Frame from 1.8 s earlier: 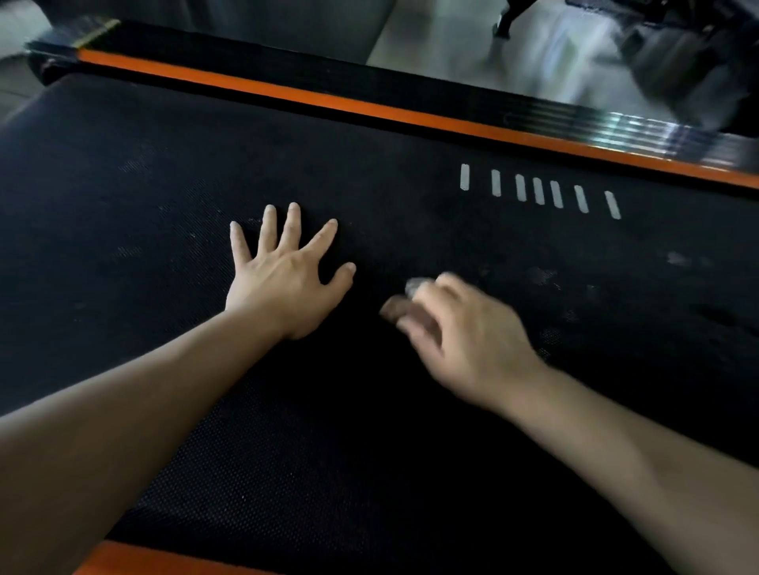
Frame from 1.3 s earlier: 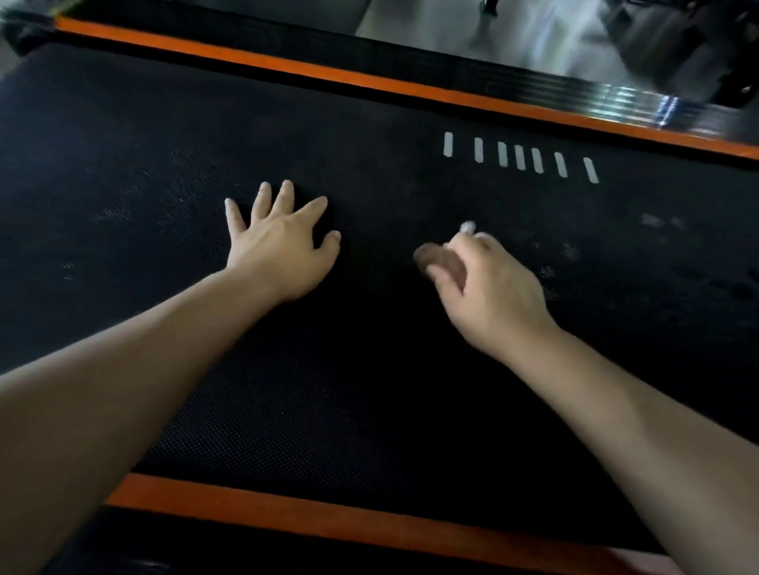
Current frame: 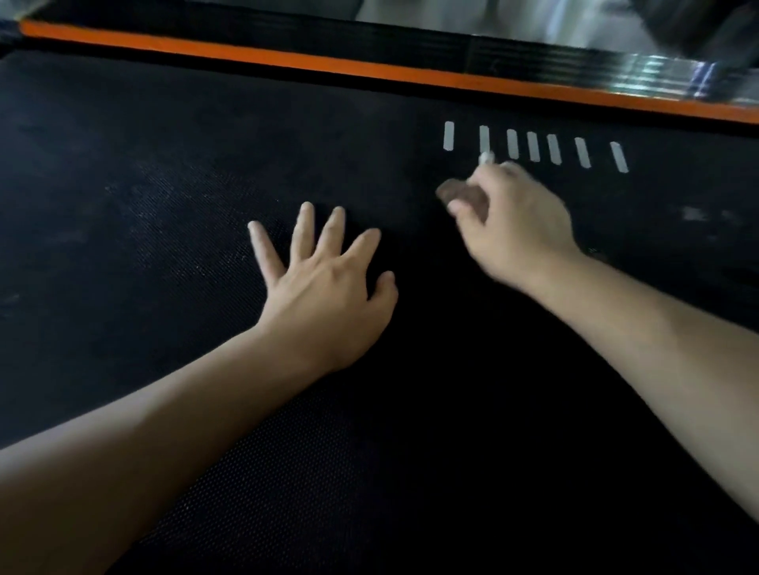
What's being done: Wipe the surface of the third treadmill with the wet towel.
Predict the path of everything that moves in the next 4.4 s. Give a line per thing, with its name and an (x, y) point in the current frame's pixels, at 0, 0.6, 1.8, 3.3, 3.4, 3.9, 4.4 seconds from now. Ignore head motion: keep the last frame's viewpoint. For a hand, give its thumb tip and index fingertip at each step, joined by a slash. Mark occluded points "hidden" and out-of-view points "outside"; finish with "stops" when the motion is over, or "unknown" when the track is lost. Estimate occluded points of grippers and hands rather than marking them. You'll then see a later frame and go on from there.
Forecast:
small brown towel with white tag: (466, 196) (476, 114) (534, 151) (605, 289) (617, 235) (550, 250) (562, 158)
left hand: (389, 269)/(372, 222) (421, 250)/(399, 199) (419, 252)/(396, 204) (515, 267)/(489, 222) (512, 265)/(487, 215) (510, 254)/(479, 209) (533, 260)/(499, 207)
right hand: (454, 200)/(471, 197) (462, 117)/(476, 113) (522, 150)/(537, 152) (587, 287)/(588, 264) (605, 237)/(623, 230) (536, 258)/(542, 236) (546, 164)/(556, 155)

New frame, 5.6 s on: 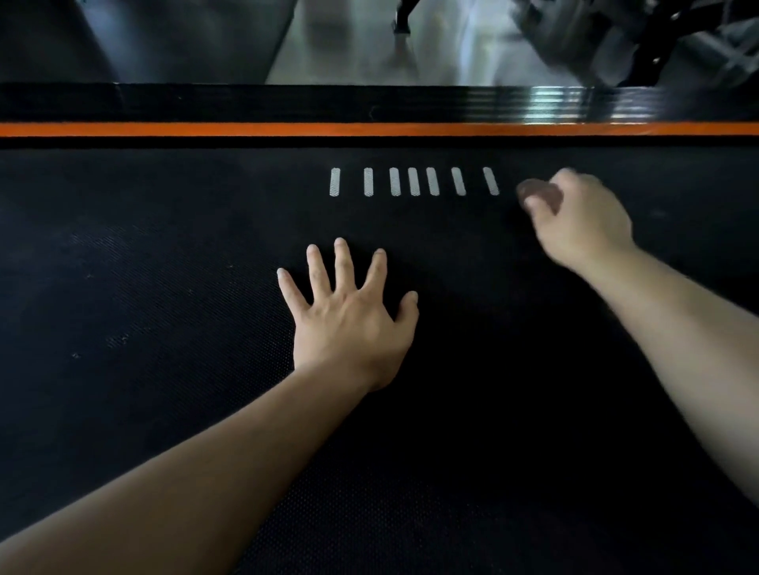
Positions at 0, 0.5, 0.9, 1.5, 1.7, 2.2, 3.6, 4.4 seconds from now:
small brown towel with white tag: (541, 192) (493, 322) (506, 381) (579, 334) (568, 404) (557, 353) (565, 237) (512, 239)
left hand: (412, 292)/(378, 247) (409, 294)/(376, 247) (409, 294)/(379, 254) (470, 342)/(438, 290) (475, 346)/(440, 294) (473, 342)/(444, 290) (541, 341)/(483, 302) (562, 340)/(496, 295)
right hand: (528, 197)/(545, 189) (484, 327)/(493, 315) (496, 392)/(502, 372) (565, 343)/(569, 316) (555, 410)/(556, 388) (549, 359)/(542, 336) (565, 247)/(563, 219) (511, 254)/(503, 237)

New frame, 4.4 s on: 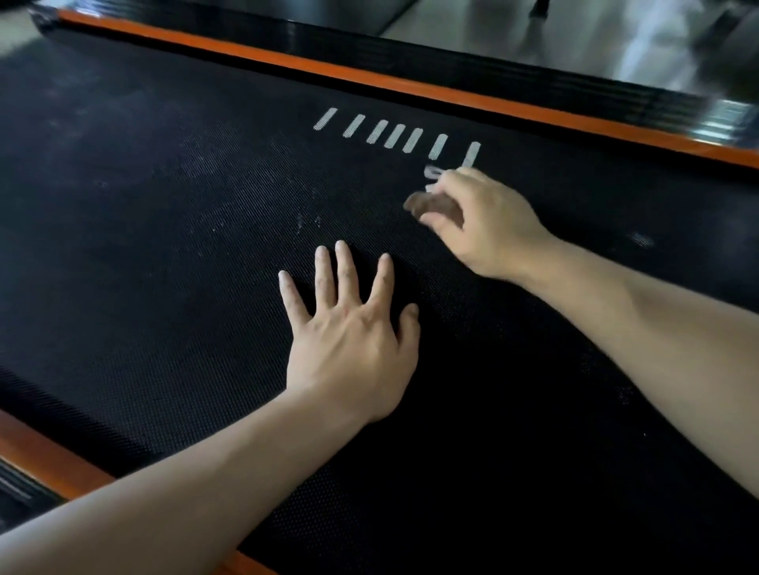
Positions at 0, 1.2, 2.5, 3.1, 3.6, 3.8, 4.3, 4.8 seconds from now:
small brown towel with white tag: (435, 206) (564, 149) (470, 337) (575, 330) (624, 278) (602, 317) (651, 194) (609, 204)
left hand: (410, 302)/(383, 247) (414, 302)/(385, 246) (404, 302)/(383, 253) (423, 322)/(413, 276) (510, 311)/(500, 263) (532, 318)/(504, 261) (550, 318)/(514, 262) (586, 309)/(548, 251)
right hand: (425, 218)/(431, 202) (553, 156)/(568, 145) (462, 341)/(476, 327) (570, 336)/(578, 308) (620, 282)/(640, 266) (594, 326)/(598, 302) (644, 195)/(662, 188) (600, 210)/(614, 197)

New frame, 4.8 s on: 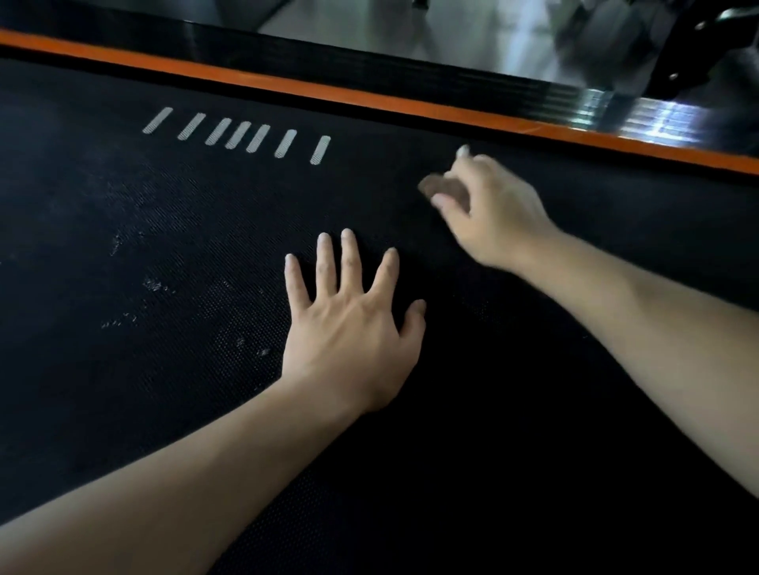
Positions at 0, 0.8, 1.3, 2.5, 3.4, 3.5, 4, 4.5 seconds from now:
small brown towel with white tag: (446, 188) (500, 177) (543, 174) (552, 361) (572, 422) (585, 448) (612, 286) (563, 222)
left hand: (420, 296)/(389, 242) (422, 296)/(390, 241) (420, 297)/(392, 243) (398, 403)/(394, 336) (412, 405)/(403, 335) (457, 389)/(449, 320) (519, 326)/(495, 271) (546, 330)/(502, 268)
right hand: (437, 195)/(451, 181) (493, 183)/(505, 177) (532, 177)/(546, 177) (536, 373)/(548, 353) (564, 436)/(573, 409) (572, 473)/(571, 441) (602, 292)/(603, 265) (554, 232)/(564, 222)

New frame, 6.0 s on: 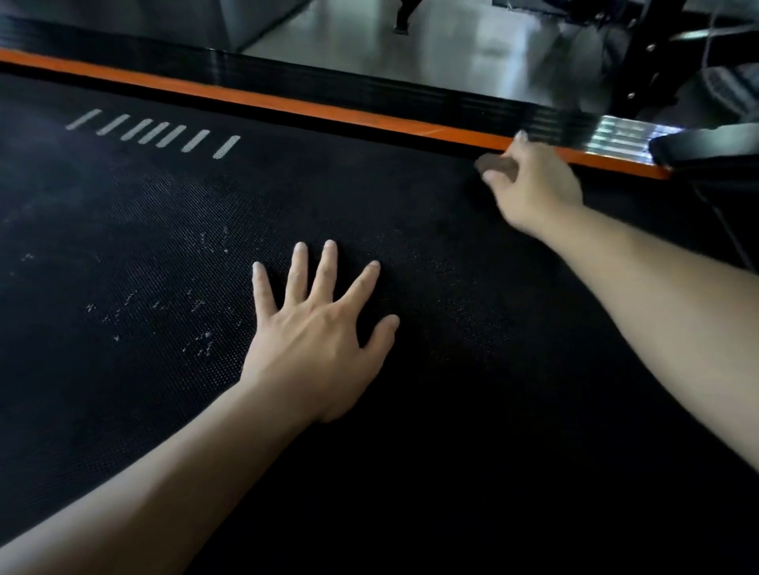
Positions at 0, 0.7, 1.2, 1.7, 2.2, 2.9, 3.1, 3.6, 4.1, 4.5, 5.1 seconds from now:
small brown towel with white tag: (497, 166) (507, 182) (453, 302) (484, 332) (535, 335) (587, 333) (551, 402) (562, 307) (563, 203) (560, 167) (576, 192)
left hand: (395, 315)/(374, 253) (397, 315)/(376, 255) (393, 315)/(373, 257) (388, 312)/(373, 258) (390, 324)/(378, 278) (475, 334)/(436, 285) (482, 334)/(444, 275) (494, 340)/(459, 274) (499, 345)/(467, 275) stops
right hand: (487, 173)/(502, 171) (502, 183)/(520, 178) (439, 309)/(456, 297) (470, 337)/(485, 316) (519, 342)/(543, 332) (566, 335)/(584, 324) (535, 416)/(543, 394) (544, 314)/(552, 292) (550, 209)/(568, 205) (548, 172)/(565, 171) (563, 202)/(572, 187)

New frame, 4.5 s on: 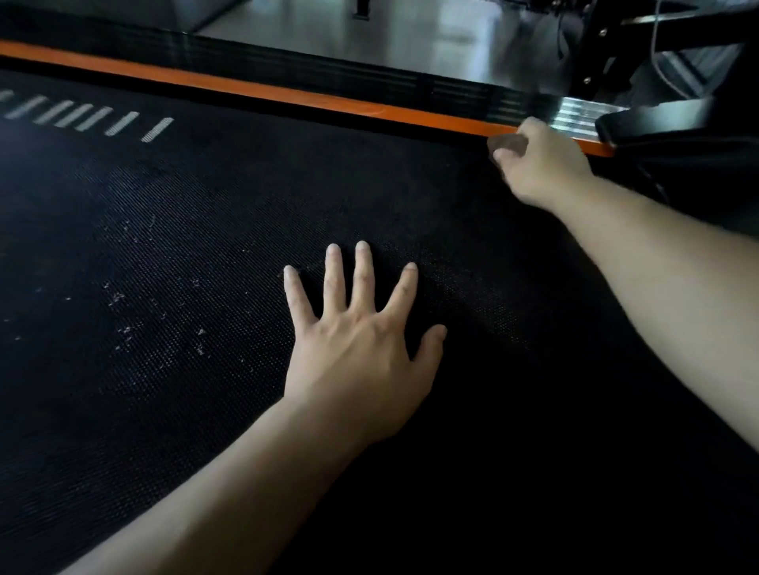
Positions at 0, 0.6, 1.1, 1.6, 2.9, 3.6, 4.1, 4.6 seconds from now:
small brown towel with white tag: (508, 145) (523, 170) (568, 180) (532, 242) (622, 411) (562, 174) (604, 173) (608, 165)
left hand: (442, 324)/(412, 253) (442, 324)/(412, 253) (453, 330)/(419, 256) (451, 330)/(417, 260) (480, 366)/(432, 288) (518, 343)/(470, 273) (523, 349)/(470, 271) (523, 348)/(469, 271)
right hand: (496, 150)/(513, 149) (511, 180)/(521, 165) (557, 186)/(574, 178) (522, 252)/(536, 240) (614, 428)/(619, 401) (562, 179)/(573, 178) (604, 175)/(615, 169) (613, 165)/(624, 161)

